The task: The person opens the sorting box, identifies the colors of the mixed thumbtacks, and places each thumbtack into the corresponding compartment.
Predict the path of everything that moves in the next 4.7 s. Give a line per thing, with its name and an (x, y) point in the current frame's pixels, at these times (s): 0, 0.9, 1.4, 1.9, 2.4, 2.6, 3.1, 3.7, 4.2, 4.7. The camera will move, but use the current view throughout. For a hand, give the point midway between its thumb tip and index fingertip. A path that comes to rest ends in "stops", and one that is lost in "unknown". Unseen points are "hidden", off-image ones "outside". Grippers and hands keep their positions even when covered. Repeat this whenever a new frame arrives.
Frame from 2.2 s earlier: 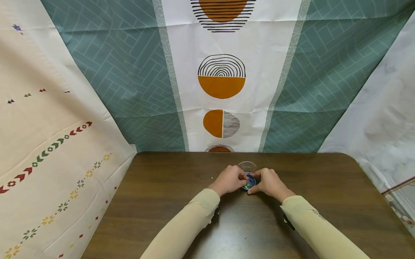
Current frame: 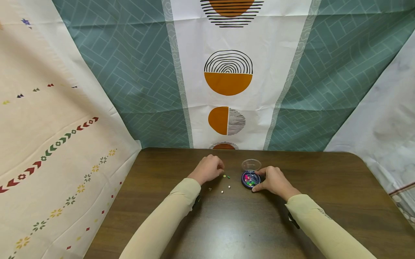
yellow thumbtack: (224, 176) (225, 176) (224, 176) (225, 172) (227, 167) (227, 165) (236, 162) (248, 171) (252, 176) hidden
left hand: (222, 171) (223, 178) (222, 178) (219, 178) (221, 169) (224, 165) (234, 163) (247, 172) (250, 178) (250, 178)

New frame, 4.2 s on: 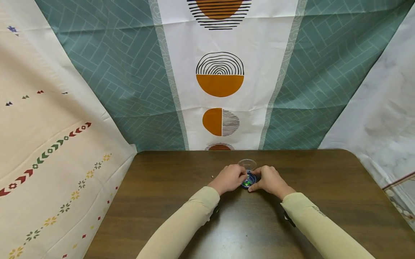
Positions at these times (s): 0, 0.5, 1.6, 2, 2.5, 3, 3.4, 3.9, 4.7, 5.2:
green thumbtack: (225, 179) (225, 179) (225, 179) (225, 179) (225, 179) (224, 178) (224, 178) (224, 178) (224, 177) (232, 170)
left hand: (245, 178) (245, 178) (219, 160) (218, 168) (222, 177) (222, 178) (222, 179) (223, 180) (223, 176) (230, 171)

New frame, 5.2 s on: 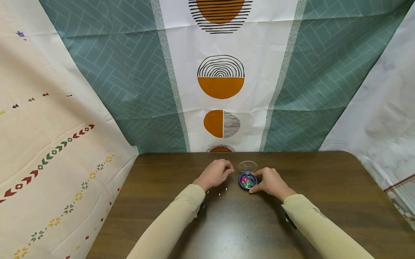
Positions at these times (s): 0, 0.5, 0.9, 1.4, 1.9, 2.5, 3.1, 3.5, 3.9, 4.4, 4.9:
green thumbtack: (233, 171) (242, 170) (246, 176) (247, 179) hidden hidden hidden hidden hidden hidden hidden
left hand: (231, 172) (240, 171) (244, 176) (245, 180) (244, 178) (224, 164) (209, 176) (213, 179) (212, 180) (209, 180) (210, 178)

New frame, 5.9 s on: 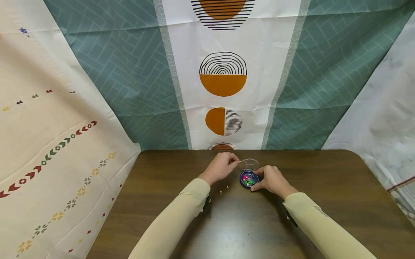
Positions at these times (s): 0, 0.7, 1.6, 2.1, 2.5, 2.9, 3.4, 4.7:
white thumbtack: (240, 162) (249, 172) (251, 173) hidden hidden hidden hidden hidden
left hand: (237, 163) (248, 174) (250, 175) (251, 175) (244, 170) (230, 162) (216, 170) (205, 192)

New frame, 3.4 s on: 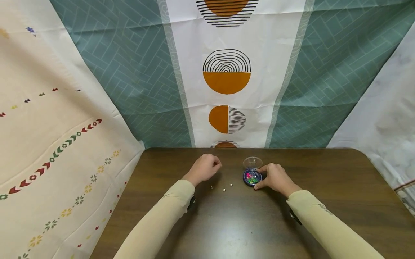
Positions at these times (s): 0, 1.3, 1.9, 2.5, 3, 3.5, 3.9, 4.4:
white thumbtack: (212, 187) (212, 187) (213, 186) (211, 184) (212, 164) (222, 159) (244, 163) (255, 169)
left hand: (220, 167) (208, 189) (211, 188) (209, 183) (213, 167) (225, 160) (242, 163) (253, 170)

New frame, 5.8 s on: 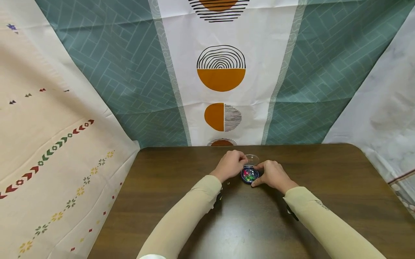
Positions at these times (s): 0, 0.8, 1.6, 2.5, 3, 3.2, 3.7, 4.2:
white thumbtack: (228, 183) (228, 183) (228, 183) (228, 183) (229, 183) (229, 183) (228, 182) (228, 164)
left hand: (246, 162) (220, 176) (220, 191) (216, 181) (227, 185) (227, 184) (226, 184) (227, 164)

